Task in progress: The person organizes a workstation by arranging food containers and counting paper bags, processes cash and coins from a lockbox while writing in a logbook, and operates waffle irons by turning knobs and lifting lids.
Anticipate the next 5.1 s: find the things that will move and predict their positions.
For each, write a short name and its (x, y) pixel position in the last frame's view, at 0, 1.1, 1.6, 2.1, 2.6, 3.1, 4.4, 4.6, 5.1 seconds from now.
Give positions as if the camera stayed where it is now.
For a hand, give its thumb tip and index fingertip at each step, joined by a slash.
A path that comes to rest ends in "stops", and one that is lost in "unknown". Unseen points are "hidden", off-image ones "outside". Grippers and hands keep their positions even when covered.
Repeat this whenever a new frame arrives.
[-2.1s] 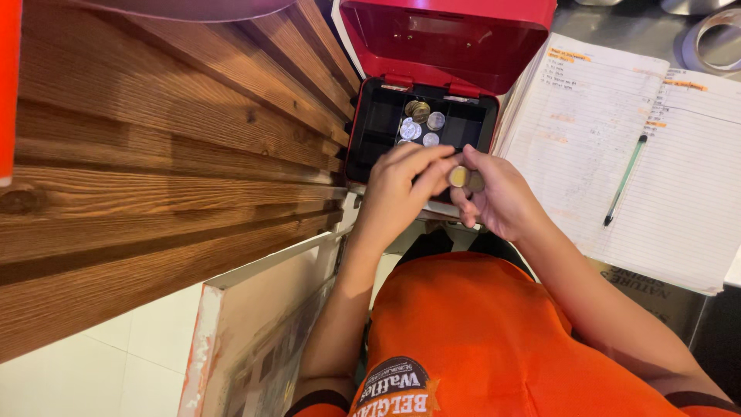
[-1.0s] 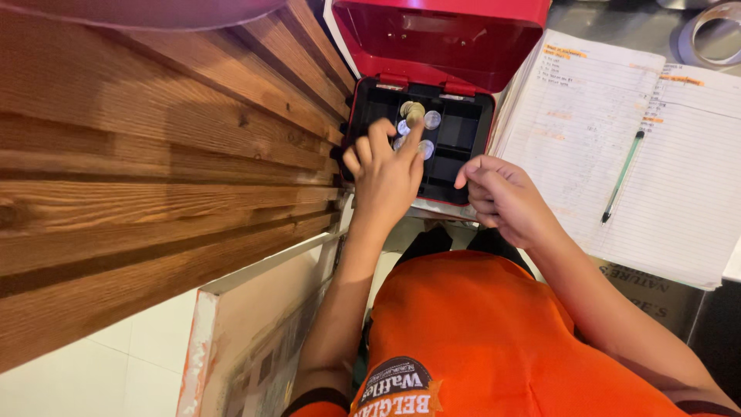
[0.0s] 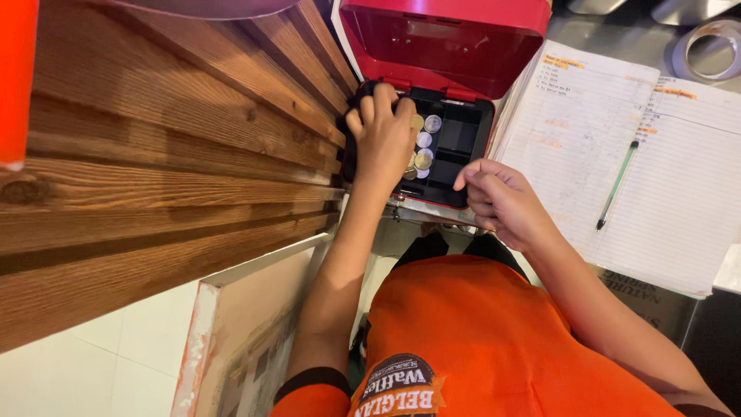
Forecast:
bunch of coins: hidden hidden hidden hidden (483, 184) (465, 181) (496, 191) stops
left hand: (419, 129)/(413, 113) (417, 140)/(423, 122) (401, 126)/(410, 121) (418, 142)/(426, 133) (422, 142)/(427, 126) (446, 139)/(438, 131) (414, 135)/(409, 125) (417, 131)/(411, 127) (419, 122)/(420, 114)
right hand: (472, 173)/(464, 186) (478, 171)/(461, 174) (481, 172)/(465, 174) (488, 170)/(469, 170) (491, 185)/(459, 149) (475, 162)/(445, 160) (488, 170)/(476, 174) stops

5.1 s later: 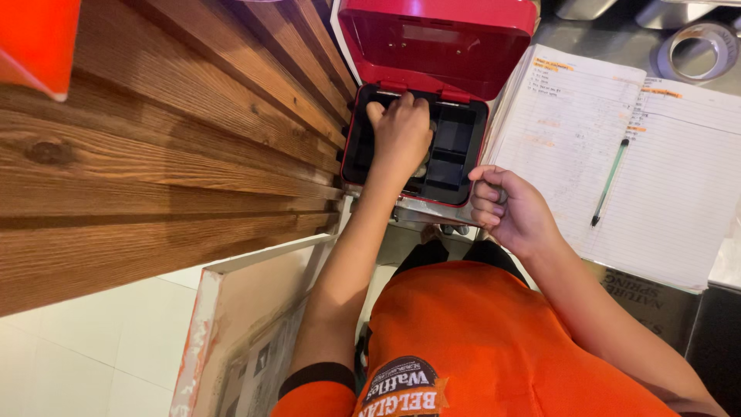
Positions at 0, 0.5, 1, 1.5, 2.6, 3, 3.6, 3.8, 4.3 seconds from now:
bunch of coins: (499, 195) (487, 180) (482, 176) (479, 182) (451, 207) (451, 212) (450, 215) (453, 215) (474, 225)
left hand: (420, 125)/(421, 117) (441, 123)/(429, 112) (392, 160)/(390, 163) (402, 161)/(401, 158) (454, 228)/(458, 190) (451, 226)/(450, 201) (449, 232)/(450, 202) (460, 235)/(460, 202) (485, 246)/(486, 214)
right hand: (490, 176)/(480, 179) (492, 161)/(468, 157) (488, 152)/(478, 162) (482, 170)/(458, 159) (473, 199)/(435, 182) (472, 194)/(430, 180) (470, 197)/(428, 181) (471, 197)/(428, 179) (496, 184)/(452, 175)

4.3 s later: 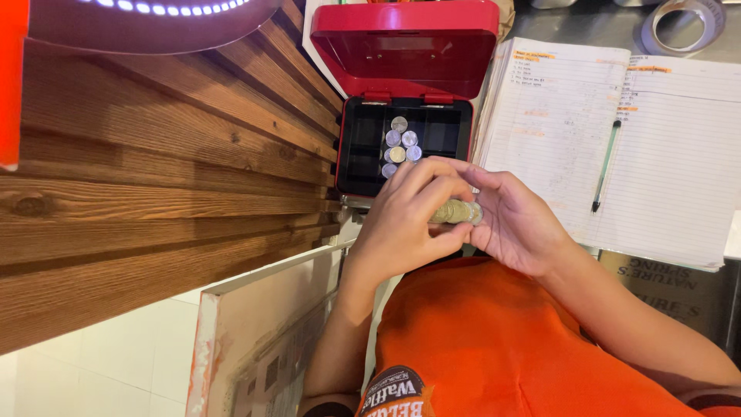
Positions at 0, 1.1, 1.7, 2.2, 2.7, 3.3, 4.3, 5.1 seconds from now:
bunch of coins: (457, 212) outside hidden hidden hidden hidden hidden hidden
red cash box with hinged lid: (404, 51) (404, 51) (404, 51) (450, 13) (438, 145) (560, 150) hidden hidden
left hand: (467, 230)/(464, 198) outside unknown
right hand: (477, 171)/(436, 167) outside outside outside outside/(721, 186) (682, 294)/(653, 300) (697, 409)/(687, 400) outside

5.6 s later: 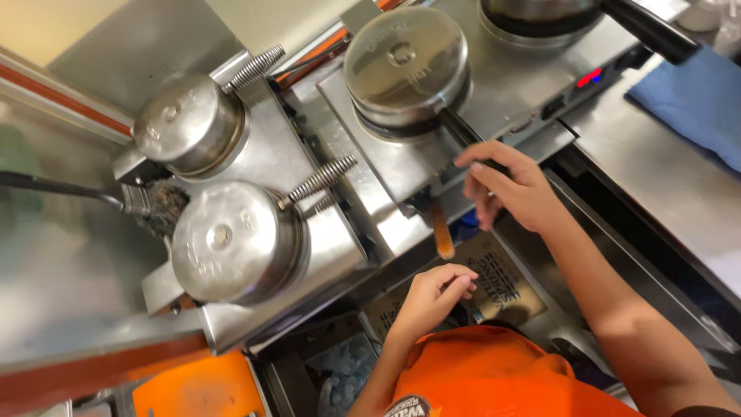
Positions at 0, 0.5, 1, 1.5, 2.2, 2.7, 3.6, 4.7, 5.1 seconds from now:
round steel waffle iron lid with black handle: (405, 64) outside outside outside outside outside outside outside outside
round steel waffle iron lid with black handle: (542, 7) (542, 7) (542, 7) outside outside outside outside outside outside
left hand: (464, 280)/(472, 278) (448, 136)/(458, 122) (510, 10)/outside (507, 14)/(515, 6) (517, 4)/outside outside outside outside/(528, 3) outside/(519, 5)
right hand: (474, 166)/(459, 155) (478, 97)/(469, 98) outside outside outside outside outside outside outside

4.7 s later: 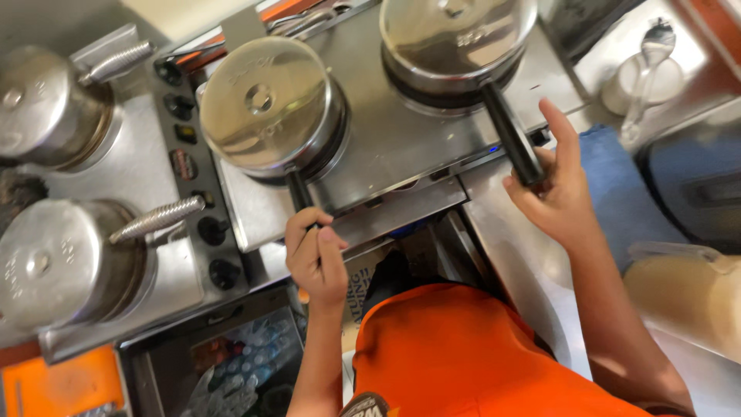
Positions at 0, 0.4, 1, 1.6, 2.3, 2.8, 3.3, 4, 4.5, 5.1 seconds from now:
black waffle iron knob: hidden hidden hidden hidden hidden hidden hidden (291, 243) (307, 238) (309, 238)
left hand: (325, 230)/(341, 245) (316, 229)/(335, 242) (317, 230)/(333, 243) (317, 230)/(332, 245) (318, 232)/(333, 248) (319, 234)/(333, 249) (321, 233)/(334, 247) (285, 262)/(295, 263) (298, 242)/(317, 241) (304, 238)/(315, 239)
right hand: (512, 179)/(544, 118) (536, 133)/(547, 139) (538, 133)/(544, 147) (539, 135)/(541, 149) (535, 139)/(538, 152) (533, 141)/(539, 151) (536, 140)/(543, 154) (502, 151)/(484, 147) (511, 150)/(491, 150) (504, 147)/(485, 152)

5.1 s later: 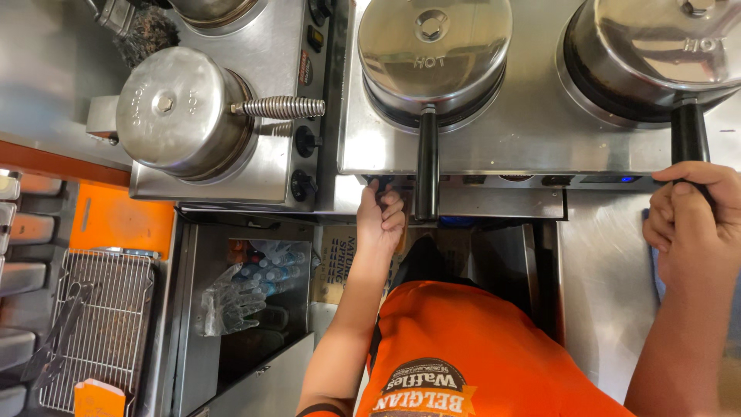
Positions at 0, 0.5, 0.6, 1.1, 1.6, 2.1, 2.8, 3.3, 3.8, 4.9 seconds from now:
round steel waffle iron lid with black handle: (434, 38) (434, 38) (425, 34) (410, 34) (409, 27) (415, 29) (418, 32) (425, 45) (302, 179) hidden
round steel waffle iron lid with black handle: (677, 29) (685, 22) (679, 22) (666, 14) (666, 3) (666, 8) (668, 5) (688, 2) hidden hidden
black waffle iron knob: (380, 183) (374, 184) (373, 184) (364, 185) (364, 185) (364, 185) (364, 185) hidden hidden hidden
left hand: (374, 181)/(386, 187) (416, 180)/(386, 152) (422, 175)/(396, 146) (418, 174)/(430, 177) (414, 174)/(432, 178) (415, 171)/(431, 173) (417, 174)/(433, 174) (423, 189)/(442, 172) (331, 293)/(350, 267) outside
right hand: (680, 186)/(658, 182) (669, 178)/(653, 161) (644, 175)/(636, 159) (634, 175)/(621, 160) (641, 166)/(627, 153) (639, 166)/(628, 153) (646, 167)/(635, 151) (672, 184)/(668, 158) (337, 335)/(310, 329) outside

